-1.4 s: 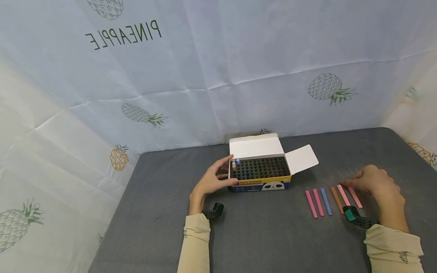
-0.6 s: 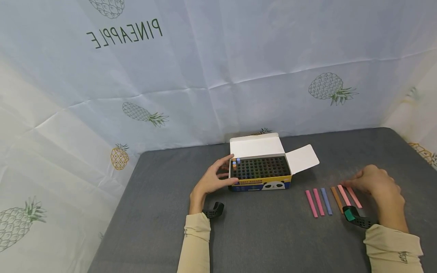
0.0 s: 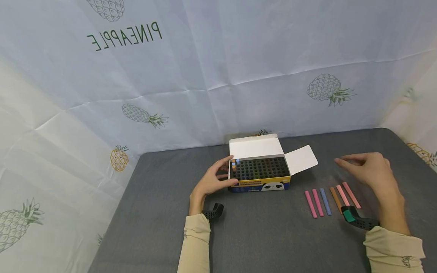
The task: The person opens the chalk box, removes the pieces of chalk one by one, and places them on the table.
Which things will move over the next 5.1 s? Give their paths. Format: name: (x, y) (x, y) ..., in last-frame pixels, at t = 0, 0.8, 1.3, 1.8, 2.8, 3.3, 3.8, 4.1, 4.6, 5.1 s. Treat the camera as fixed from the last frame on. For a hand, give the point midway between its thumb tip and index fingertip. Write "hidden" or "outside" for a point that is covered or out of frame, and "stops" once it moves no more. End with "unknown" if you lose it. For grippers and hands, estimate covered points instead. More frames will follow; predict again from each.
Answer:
blue chalk stick: (238, 162) (238, 162) (238, 162) (238, 162) (237, 161) (236, 156) (237, 156) (239, 155) (241, 162) (249, 170)
right hand: (344, 160) (313, 148) (285, 150) (257, 157) (236, 164) (236, 155) (235, 153) (237, 152) (239, 159) (247, 168)

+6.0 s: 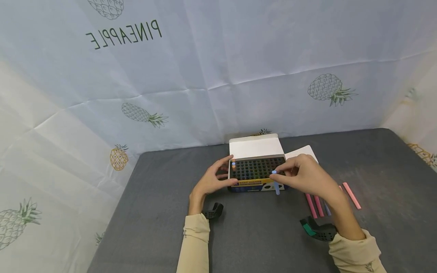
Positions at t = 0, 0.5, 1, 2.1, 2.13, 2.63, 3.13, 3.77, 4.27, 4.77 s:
blue chalk stick: (276, 183) (283, 187) (296, 187) (347, 183) (349, 184) (360, 192) (359, 194) stops
right hand: (274, 178) (281, 181) (292, 181) (347, 175) (350, 175) (362, 184) (357, 186) (358, 189) (361, 178) (359, 161)

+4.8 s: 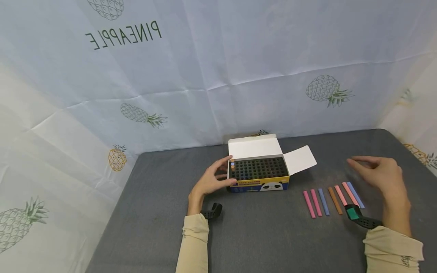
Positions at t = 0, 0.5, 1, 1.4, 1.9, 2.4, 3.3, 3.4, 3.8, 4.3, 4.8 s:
right hand: (356, 161) (330, 147) (299, 142) (275, 147) (258, 153) (241, 160) (232, 169) (232, 169) (232, 166) (229, 165) (228, 161)

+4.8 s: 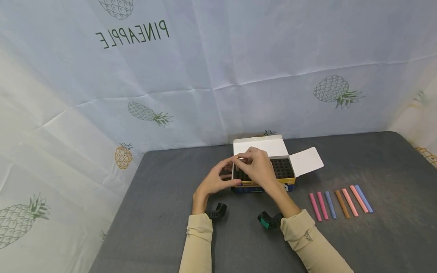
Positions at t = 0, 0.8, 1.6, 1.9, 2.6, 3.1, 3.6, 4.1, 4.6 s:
orange-brown chalk stick: (237, 160) (244, 163) (252, 175) (255, 179) (271, 190) (286, 190) (298, 189) (313, 189) (331, 191)
right hand: (233, 160) (240, 163) (249, 174) (251, 177) (266, 189) (281, 189) (294, 187) (310, 185) (327, 186)

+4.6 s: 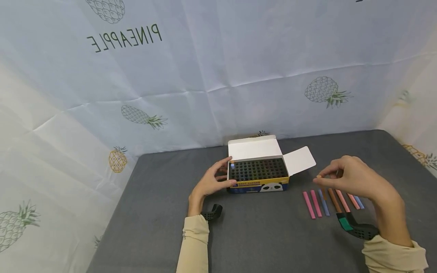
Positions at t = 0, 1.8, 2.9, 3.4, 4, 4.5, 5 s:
orange-brown chalk stick: (323, 189) hidden (364, 196) (359, 194) stops

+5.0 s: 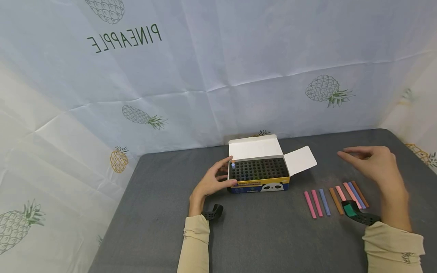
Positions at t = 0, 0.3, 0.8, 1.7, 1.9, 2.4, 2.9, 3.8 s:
right hand: (346, 153) (332, 149) (307, 147) (280, 149) (271, 151) (255, 157) (238, 165) (232, 168)

